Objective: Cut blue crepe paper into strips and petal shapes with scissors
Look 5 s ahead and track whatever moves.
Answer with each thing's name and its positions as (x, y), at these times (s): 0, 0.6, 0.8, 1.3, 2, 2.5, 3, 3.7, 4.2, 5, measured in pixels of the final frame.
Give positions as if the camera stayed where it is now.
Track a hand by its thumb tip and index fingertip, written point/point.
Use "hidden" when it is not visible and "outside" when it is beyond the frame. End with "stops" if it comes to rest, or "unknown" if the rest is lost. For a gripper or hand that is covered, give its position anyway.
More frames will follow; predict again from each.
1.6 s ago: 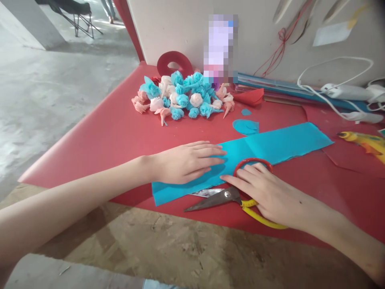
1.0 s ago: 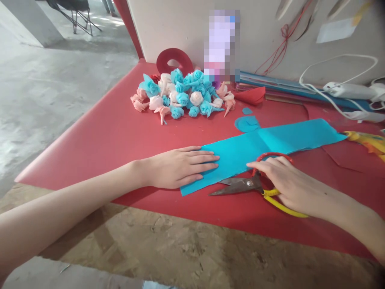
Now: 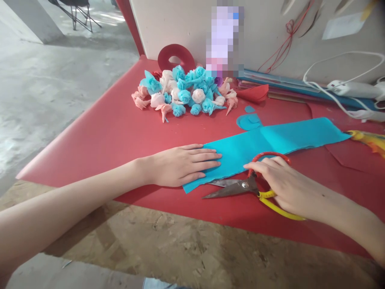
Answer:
scissors with red and yellow handles: (248, 185) (253, 185) (244, 185) (226, 185) (225, 187) (232, 196) (235, 209) (307, 116) (287, 112) (282, 112)
blue crepe paper strip: (268, 143) (268, 143) (267, 143) (268, 142) (267, 142) (266, 142) (266, 142) (256, 152) (260, 155) (256, 155)
left hand: (205, 176)/(222, 165) (205, 177)/(223, 166) (206, 177)/(222, 165) (206, 176)/(224, 162) (206, 177)/(224, 163) (206, 178)/(223, 162) (205, 177)/(223, 163) (198, 160)/(197, 169) (196, 179)/(216, 169) (196, 168)/(205, 175)
right hand: (272, 182)/(244, 170) (278, 182)/(248, 170) (269, 181)/(241, 171) (252, 177)/(224, 169) (251, 181)/(223, 171) (251, 193)/(230, 180) (254, 206)/(231, 191) (303, 126)/(304, 114) (283, 112)/(282, 109) (243, 182)/(226, 181)

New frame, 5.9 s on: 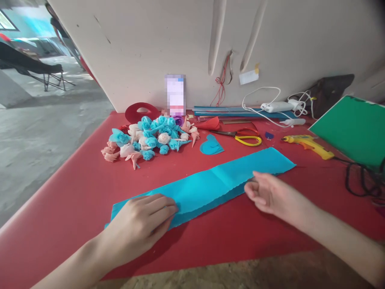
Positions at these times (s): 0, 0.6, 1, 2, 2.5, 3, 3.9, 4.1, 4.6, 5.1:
blue crepe paper strip: (220, 180) (226, 179) (241, 208) (237, 198) (238, 197) (238, 197) (239, 199) stops
left hand: (171, 213)/(179, 215) (150, 217)/(163, 216) (206, 261)/(211, 248) (194, 283)/(197, 263) (192, 280)/(195, 263) (192, 283)/(202, 259) (195, 273)/(205, 254) (194, 272)/(204, 257) (199, 264)/(206, 257) (199, 263)/(204, 257)
right hand: (249, 172)/(253, 194) (288, 144)/(285, 151) (267, 197)/(244, 175) (225, 240)/(201, 217) (215, 259)/(197, 226) (212, 265)/(197, 227) (214, 257)/(197, 223) (213, 261)/(198, 222) (211, 265)/(196, 224) (212, 258)/(196, 225)

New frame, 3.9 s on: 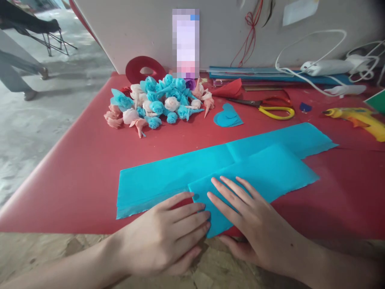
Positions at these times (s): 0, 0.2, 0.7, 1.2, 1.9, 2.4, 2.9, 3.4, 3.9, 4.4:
blue crepe paper strip: (259, 177) (258, 177) (258, 177) (258, 178) (258, 178) (250, 184) (239, 183) (234, 188) (232, 187) (249, 178)
left hand: (202, 243)/(213, 227) (202, 242)/(212, 229) (207, 236)/(214, 229) (207, 235)/(212, 229) (202, 236)/(210, 231) (207, 236)/(215, 231) (202, 231)/(203, 236) (202, 224)/(208, 228) (201, 225)/(206, 230) (252, 210)/(241, 217)

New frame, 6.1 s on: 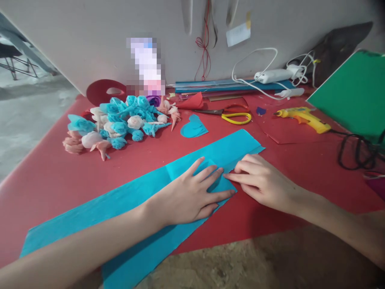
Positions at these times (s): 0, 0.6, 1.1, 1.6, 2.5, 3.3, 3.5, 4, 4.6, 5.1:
blue crepe paper strip: (171, 233) (171, 233) (171, 231) (166, 219) (169, 213) (167, 208) (168, 208) (169, 206) (166, 197) (180, 194)
left hand: (219, 207)/(234, 192) (219, 207)/(225, 180) (219, 204)/(231, 176) (216, 189)/(212, 150) (211, 165)/(215, 159) (198, 136)/(203, 133) (209, 159)/(209, 159) (195, 137)/(195, 142) (200, 147)/(187, 152) (203, 137)/(200, 138)
right hand: (238, 177)/(224, 179) (250, 188)/(236, 195) (255, 192)/(238, 201) (254, 192)/(240, 203) (214, 167)/(219, 177) (207, 160)/(210, 171) (208, 160)/(211, 171) (208, 159)/(211, 172) (215, 152)/(223, 165) (219, 137)/(224, 138)

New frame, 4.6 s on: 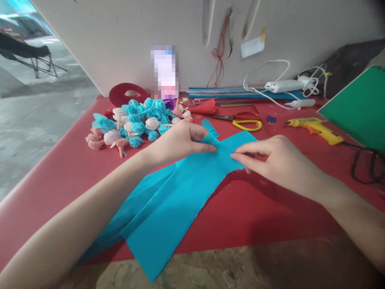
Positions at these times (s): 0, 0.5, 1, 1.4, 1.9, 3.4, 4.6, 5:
blue crepe paper strip: (183, 194) (196, 193) (223, 163) (206, 161) (215, 199) (220, 153) (223, 161) (215, 170)
left hand: (217, 150)/(204, 154) (220, 141)/(217, 141) (225, 172)/(226, 168) (210, 163)/(213, 157) unknown
right hand: (232, 155)/(238, 168) (237, 141)/(240, 143) (254, 120)/(257, 124) (216, 166)/(220, 163) (229, 165)/(227, 168) (251, 140)/(252, 142) (230, 164)/(228, 151) (226, 171)/(222, 160)

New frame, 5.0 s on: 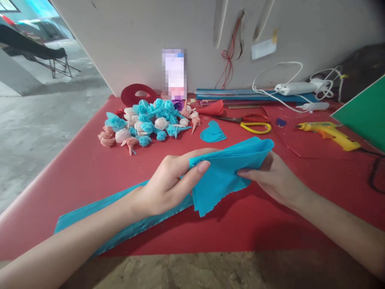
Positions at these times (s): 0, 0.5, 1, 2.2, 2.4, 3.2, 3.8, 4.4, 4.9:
blue crepe paper strip: (226, 171) (225, 171) (225, 165) (223, 238) (218, 233) (219, 231) (236, 202) (252, 200) (236, 209)
left hand: (209, 165)/(221, 173) (206, 159)/(175, 180) (221, 174)/(224, 176) (235, 209)/(236, 186) (232, 199)/(236, 174) (230, 186)/(228, 178) (223, 171)/(218, 169) (226, 189)/(224, 213) (230, 186)/(200, 191)
right hand: (236, 173)/(232, 162) (235, 171)/(232, 160) (234, 164)/(227, 155) (225, 206)/(251, 210) (234, 210)/(256, 210) (238, 194)/(245, 213) (231, 153)/(238, 163) (233, 158)/(235, 166) (223, 172)/(223, 177)

